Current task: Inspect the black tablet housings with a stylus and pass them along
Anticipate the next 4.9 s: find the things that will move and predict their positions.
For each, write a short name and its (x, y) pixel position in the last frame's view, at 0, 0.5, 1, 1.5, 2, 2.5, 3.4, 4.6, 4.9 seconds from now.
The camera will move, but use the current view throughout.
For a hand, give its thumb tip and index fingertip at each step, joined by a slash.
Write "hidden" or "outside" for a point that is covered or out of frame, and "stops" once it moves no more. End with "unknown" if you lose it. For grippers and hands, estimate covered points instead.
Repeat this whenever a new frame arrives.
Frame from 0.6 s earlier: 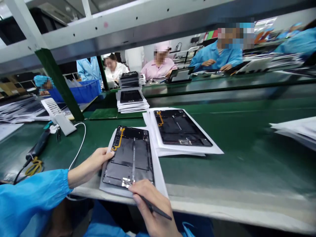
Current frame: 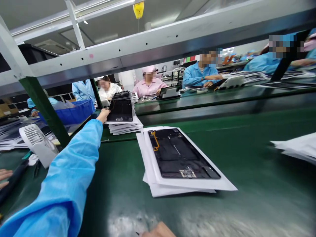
black stylus: outside outside (183, 199) (179, 173) outside outside outside outside outside
black tablet housing on white sheet: (122, 139) (123, 115) stops
black tablet housing on white sheet: (178, 153) (178, 153) (178, 153) (171, 144) (131, 176) (127, 197) stops

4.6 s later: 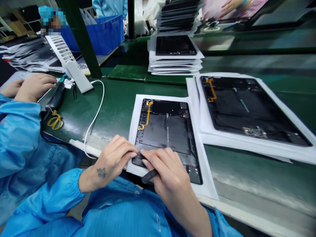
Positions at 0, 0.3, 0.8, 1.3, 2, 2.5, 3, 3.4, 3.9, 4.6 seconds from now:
black stylus: (150, 175) (146, 185) (141, 186) (142, 187) (143, 188) (176, 193) hidden hidden hidden hidden
left hand: (135, 152)/(136, 155) (130, 156)/(135, 157) (124, 159)/(132, 153) (122, 162)/(129, 157) (123, 167)/(135, 159) (134, 157)/(127, 164) (137, 166)/(144, 144) (138, 165)/(143, 147) (138, 164)/(143, 147) (137, 166)/(143, 150)
right hand: (151, 160)/(140, 157) (153, 166)/(137, 159) (145, 171)/(135, 158) (145, 167)/(137, 158) (150, 168)/(137, 160) (167, 193)/(156, 155) (163, 168)/(136, 156) (160, 168)/(140, 160) (149, 167)/(138, 163) (138, 165)/(143, 171)

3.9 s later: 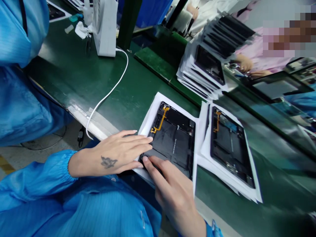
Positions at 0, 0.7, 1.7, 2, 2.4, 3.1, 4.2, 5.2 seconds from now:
black stylus: hidden hidden (162, 219) (166, 213) (187, 201) (173, 189) (182, 227) (218, 213)
black tablet housing on white sheet: (171, 139) (171, 139) (171, 139) (171, 139) (171, 139) (171, 139) (171, 139) (213, 67)
left hand: (144, 163)/(152, 147) (141, 164)/(151, 150) (132, 158)/(144, 159) (133, 159)/(143, 159) (138, 166)/(151, 162) (134, 165)/(145, 164) (145, 169)/(155, 168) (251, 28)/(238, 29)
right hand: (155, 170)/(142, 160) (149, 166)/(144, 169) (150, 184)/(149, 179) (156, 184)/(155, 178) (165, 180)/(160, 177) (156, 171)/(149, 171) (166, 194)/(160, 188) (206, 198)/(203, 195)

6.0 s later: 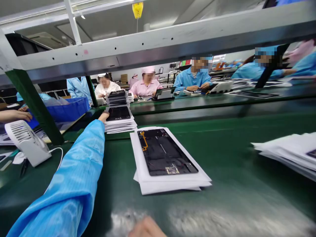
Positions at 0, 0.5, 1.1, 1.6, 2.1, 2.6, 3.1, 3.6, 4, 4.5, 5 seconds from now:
black stylus: hidden hidden hidden (173, 175) (202, 188) outside outside outside outside outside outside
black tablet housing on white sheet: (164, 151) (164, 151) (164, 151) (157, 144) (119, 191) stops

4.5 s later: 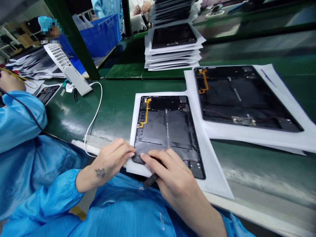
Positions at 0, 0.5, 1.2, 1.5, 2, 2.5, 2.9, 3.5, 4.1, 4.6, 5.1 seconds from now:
black stylus: (152, 179) (142, 179) (157, 180) hidden hidden hidden hidden hidden hidden (202, 219) (153, 172)
left hand: (131, 152)/(135, 154) (129, 155)/(134, 154) (128, 163)/(135, 157) (128, 155)/(138, 147) (137, 162)/(142, 142) (138, 162)/(143, 143) (137, 160)/(143, 143) (134, 159)/(143, 144) (129, 160)/(135, 143) (119, 159)/(133, 152) (122, 160)/(132, 156)
right hand: (156, 163)/(141, 156) (149, 164)/(138, 155) (148, 166)/(141, 150) (148, 167)/(137, 146) (146, 158)/(137, 155) (153, 160)/(138, 155) (140, 161)/(136, 157) (135, 162)/(141, 166) (153, 164)/(143, 150) (183, 199)/(158, 172) (149, 159)/(142, 163)

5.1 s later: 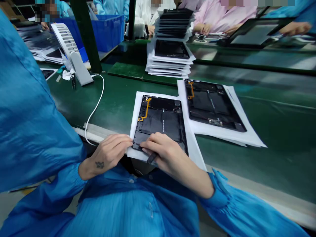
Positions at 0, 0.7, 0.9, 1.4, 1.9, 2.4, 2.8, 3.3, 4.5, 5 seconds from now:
black stylus: (152, 157) (155, 174) (152, 176) (169, 173) hidden hidden hidden hidden (166, 177) (160, 146)
left hand: (124, 147)/(134, 144) (123, 141)/(135, 139) (122, 140)/(135, 139) (124, 140)/(134, 136) (125, 145)/(135, 143) (126, 153)/(139, 146) (124, 154)/(135, 150) (124, 154)/(135, 150) (128, 147)/(138, 144) (134, 151)/(143, 144)
right hand: (149, 147)/(142, 150) (156, 158)/(148, 154) (152, 160)/(147, 157) (162, 188)/(152, 146) (161, 150)/(145, 141) (150, 148)/(137, 141) (148, 147)/(136, 144) (141, 146)/(138, 147) (158, 161)/(149, 154) (146, 142)/(141, 144)

